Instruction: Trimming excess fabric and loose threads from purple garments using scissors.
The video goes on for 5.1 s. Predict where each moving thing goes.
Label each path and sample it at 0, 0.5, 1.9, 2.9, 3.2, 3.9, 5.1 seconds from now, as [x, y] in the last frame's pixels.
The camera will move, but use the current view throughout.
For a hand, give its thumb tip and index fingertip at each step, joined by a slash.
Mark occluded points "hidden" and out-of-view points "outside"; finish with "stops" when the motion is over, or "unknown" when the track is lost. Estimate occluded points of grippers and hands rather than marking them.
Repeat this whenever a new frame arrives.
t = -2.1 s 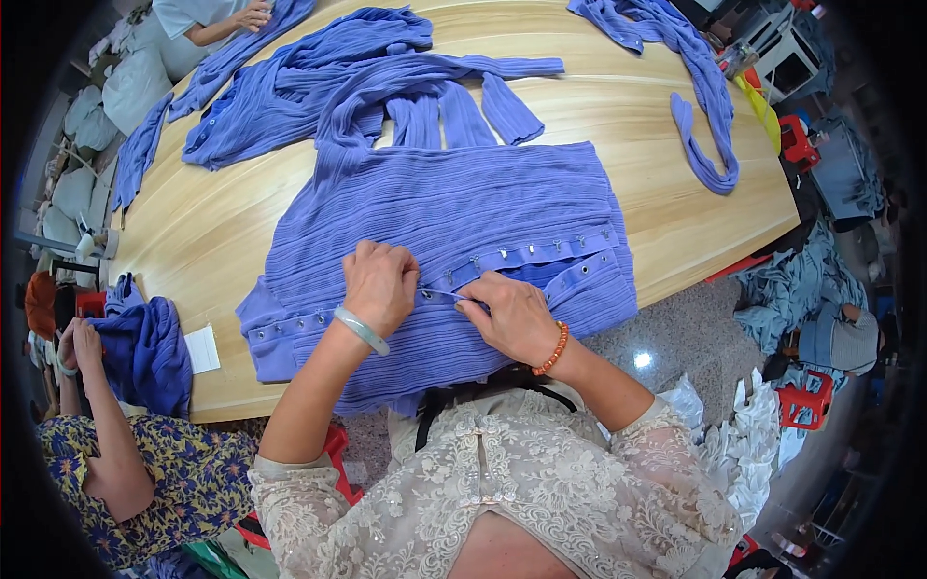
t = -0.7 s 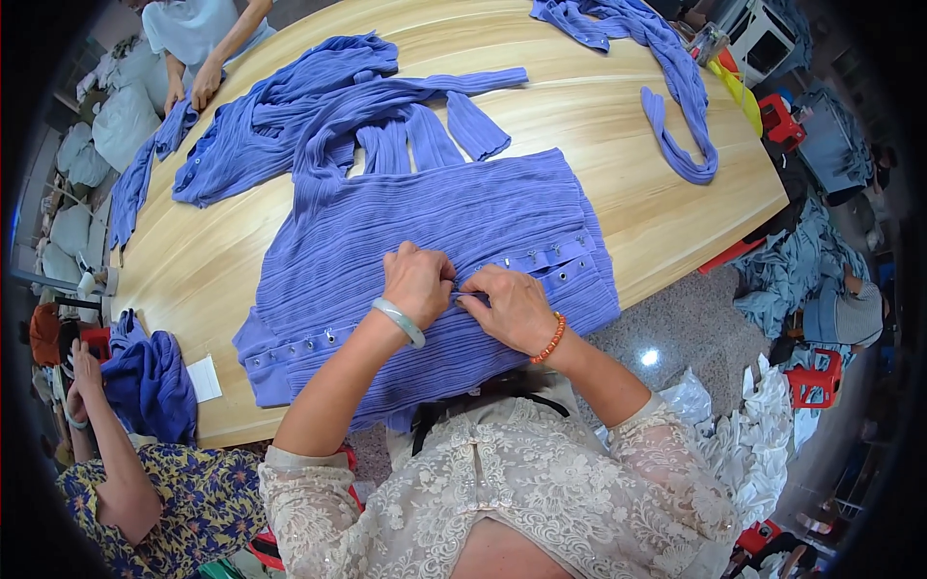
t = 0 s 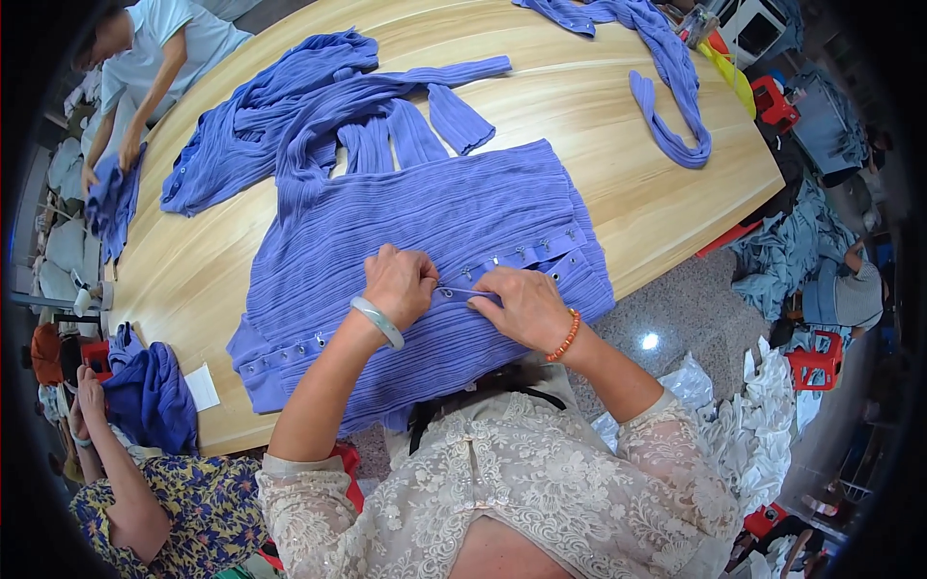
purple ribbed cardigan with metal clasps: [423, 265] [432, 262] [441, 258] [441, 258] [441, 258] [447, 255] [426, 260]
left hand: [432, 282]/[427, 280] [461, 278]/[462, 272] [480, 270]/[483, 262] [481, 271]/[481, 268] [486, 269]/[485, 264] [506, 261]/[506, 259] [536, 256]/[534, 255]
right hand: [475, 302]/[483, 293] [480, 294]/[488, 286] [503, 284]/[508, 277] [498, 279]/[508, 273] [532, 287]/[539, 283] [524, 269]/[533, 264] [549, 266]/[554, 262]

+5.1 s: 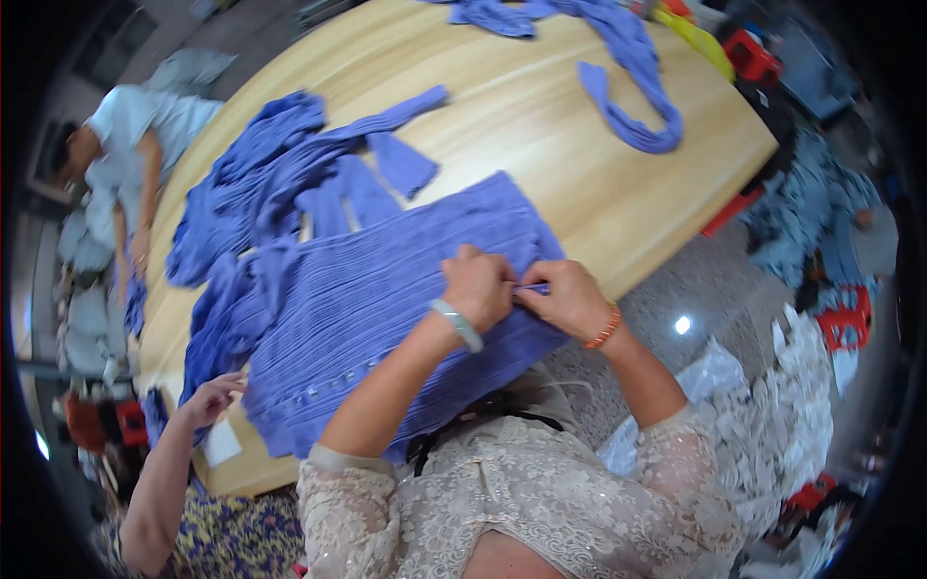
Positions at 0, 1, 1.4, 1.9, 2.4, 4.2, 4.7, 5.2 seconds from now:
purple ribbed cardigan with metal clasps: [398, 307] [427, 307] [432, 297] [424, 304] [398, 317] [391, 355] [340, 430] [334, 408]
left hand: [505, 284]/[505, 284] [532, 274]/[526, 265] [529, 269]/[528, 260] [530, 272]/[527, 267] [475, 355]/[457, 309] [352, 449]/[353, 438] [358, 455]/[350, 437] [320, 435]/[318, 432]
right hand: [518, 294]/[526, 287] [554, 295]/[562, 289] [546, 279]/[551, 274] [547, 281]/[558, 280] [525, 278]/[521, 257] [582, 405]/[578, 398] unknown

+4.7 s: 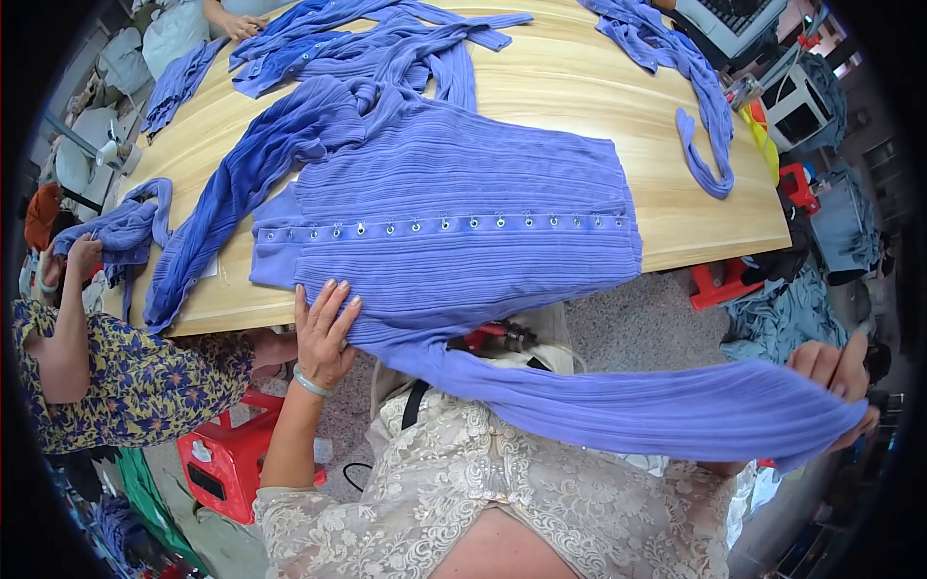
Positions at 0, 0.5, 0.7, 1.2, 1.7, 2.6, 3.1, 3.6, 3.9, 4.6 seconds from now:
purple ribbed cardigan with metal clasps: [442, 224] [463, 192] [460, 187] [471, 178] [455, 188] [516, 175] [483, 214] [500, 184] [513, 181] [503, 189]
left hand: [348, 329]/[357, 301] [327, 282]/[327, 277] [329, 256]/[326, 253] [358, 272]/[362, 232] [301, 234]/[310, 230] [355, 272]/[361, 249] [328, 206]/[327, 196] [457, 264]/[456, 248] [429, 270]/[436, 259] [471, 306]/[478, 256]

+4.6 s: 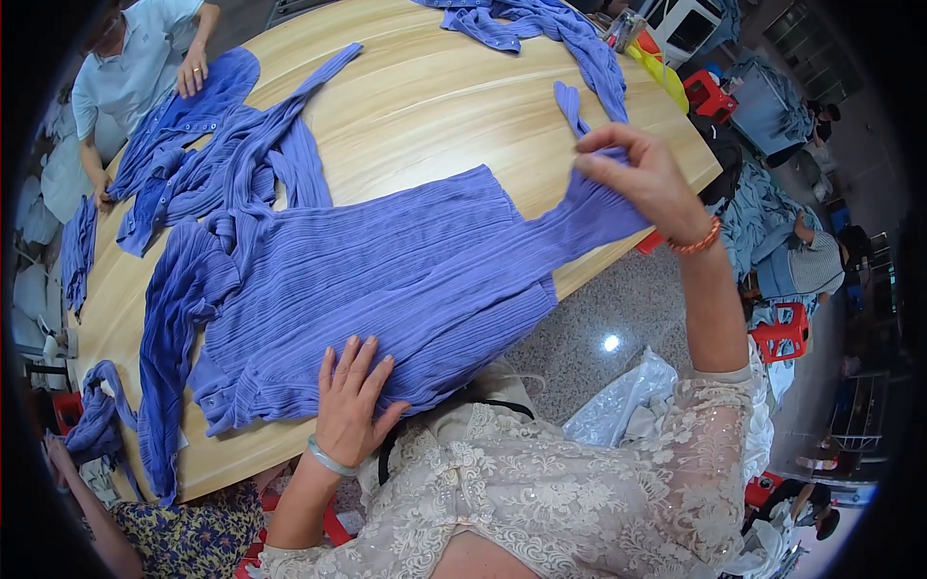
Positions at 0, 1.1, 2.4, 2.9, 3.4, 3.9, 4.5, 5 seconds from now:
purple ribbed cardigan with metal clasps: [377, 307] [370, 304] [361, 310] [360, 323] [351, 349] [344, 331] [363, 331] [374, 325]
left hand: [401, 405]/[388, 360] [435, 416]/[414, 352] [237, 214]/[228, 213] [283, 310]/[275, 280] [282, 302]/[282, 283] [267, 331]/[267, 319] [251, 315]/[255, 295] [262, 352]/[260, 331]
right hand: [580, 164]/[577, 152] [478, 295]/[471, 257] [493, 192]/[489, 181] [443, 169]/[453, 164] [325, 127]/[339, 124] [451, 46]/[431, 41] [580, 144]/[587, 123] [598, 149]/[613, 130]

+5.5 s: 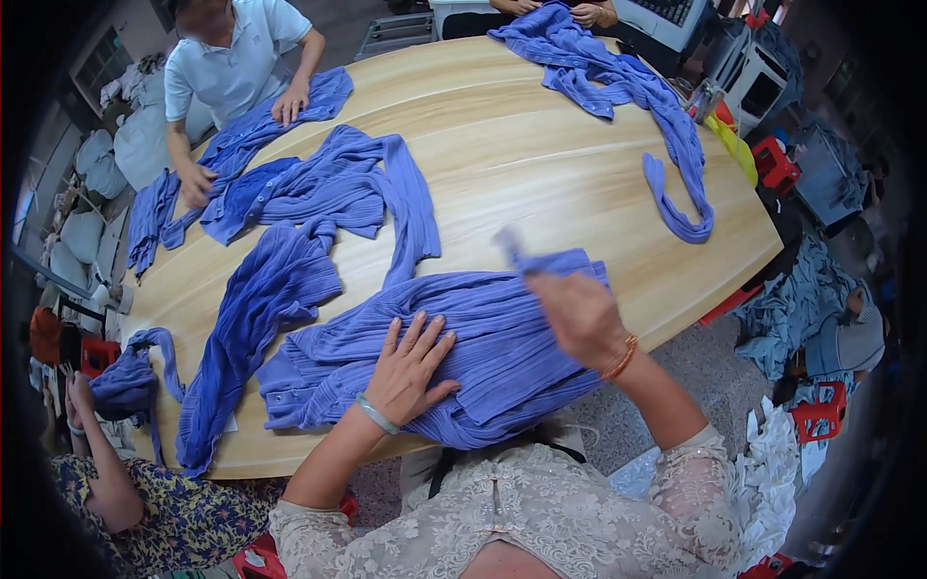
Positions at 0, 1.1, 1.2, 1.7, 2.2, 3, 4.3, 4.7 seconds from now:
purple ribbed cardigan with metal clasps: [442, 355] [460, 345] [451, 349] [428, 358] [463, 353] [536, 327] [531, 325] [545, 323]
left hand: [456, 385]/[452, 334] [320, 402]/[281, 385] [312, 401]/[270, 386] [317, 390]/[298, 373] [352, 380]/[310, 350] [509, 388]/[494, 332] [489, 333]/[496, 317] [489, 328]/[495, 312]
right hand: [550, 306]/[531, 275] [506, 336]/[501, 299] [508, 331]/[504, 294] [372, 436]/[337, 376] [340, 352]/[332, 317] [646, 298]/[648, 280] [544, 309]/[545, 282] [510, 442]/[510, 431]

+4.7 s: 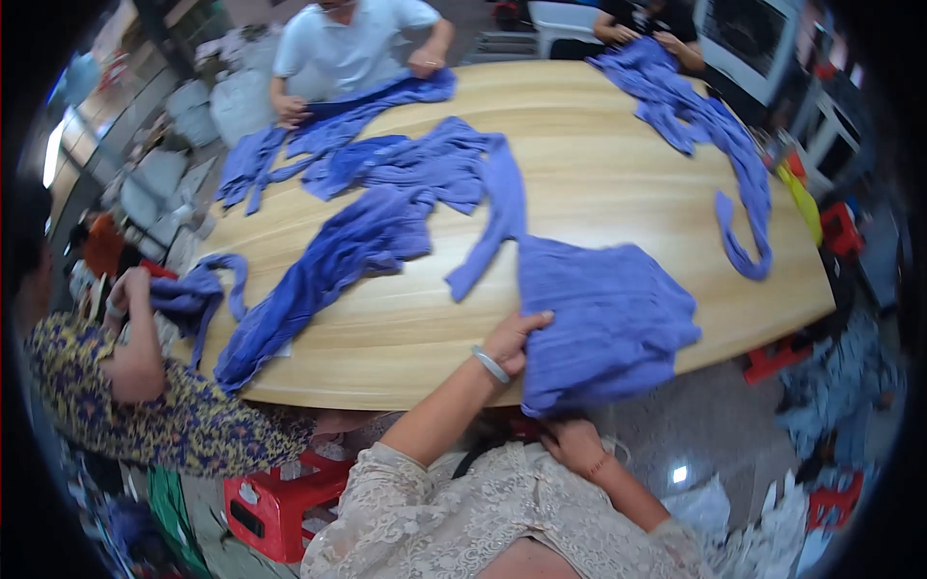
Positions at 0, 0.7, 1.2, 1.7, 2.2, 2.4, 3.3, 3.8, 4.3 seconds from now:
purple ribbed cardigan with metal clasps: [601, 321] [585, 320] [570, 310] [557, 323] [578, 327] [587, 325] [567, 331] [552, 341] [540, 338]
small red-handled tool: [526, 428] [597, 440] [615, 421] hidden hidden hidden hidden hidden hidden
left hand: [551, 314]/[558, 304] [519, 300]/[530, 297] [502, 293]/[517, 292] [487, 317]/[497, 309] [513, 331]/[518, 319] [497, 364]/[500, 347] [481, 368]/[496, 357] [503, 364]/[505, 351] [516, 336]/[512, 318]
right hand: [542, 438]/[545, 428] [609, 447]/[612, 426] [607, 435]/[621, 430] [624, 377]/[619, 377] [615, 362]/[616, 354] [618, 404]/[621, 392] [588, 298]/[600, 275] [586, 313]/[597, 298] [559, 314]/[560, 294]

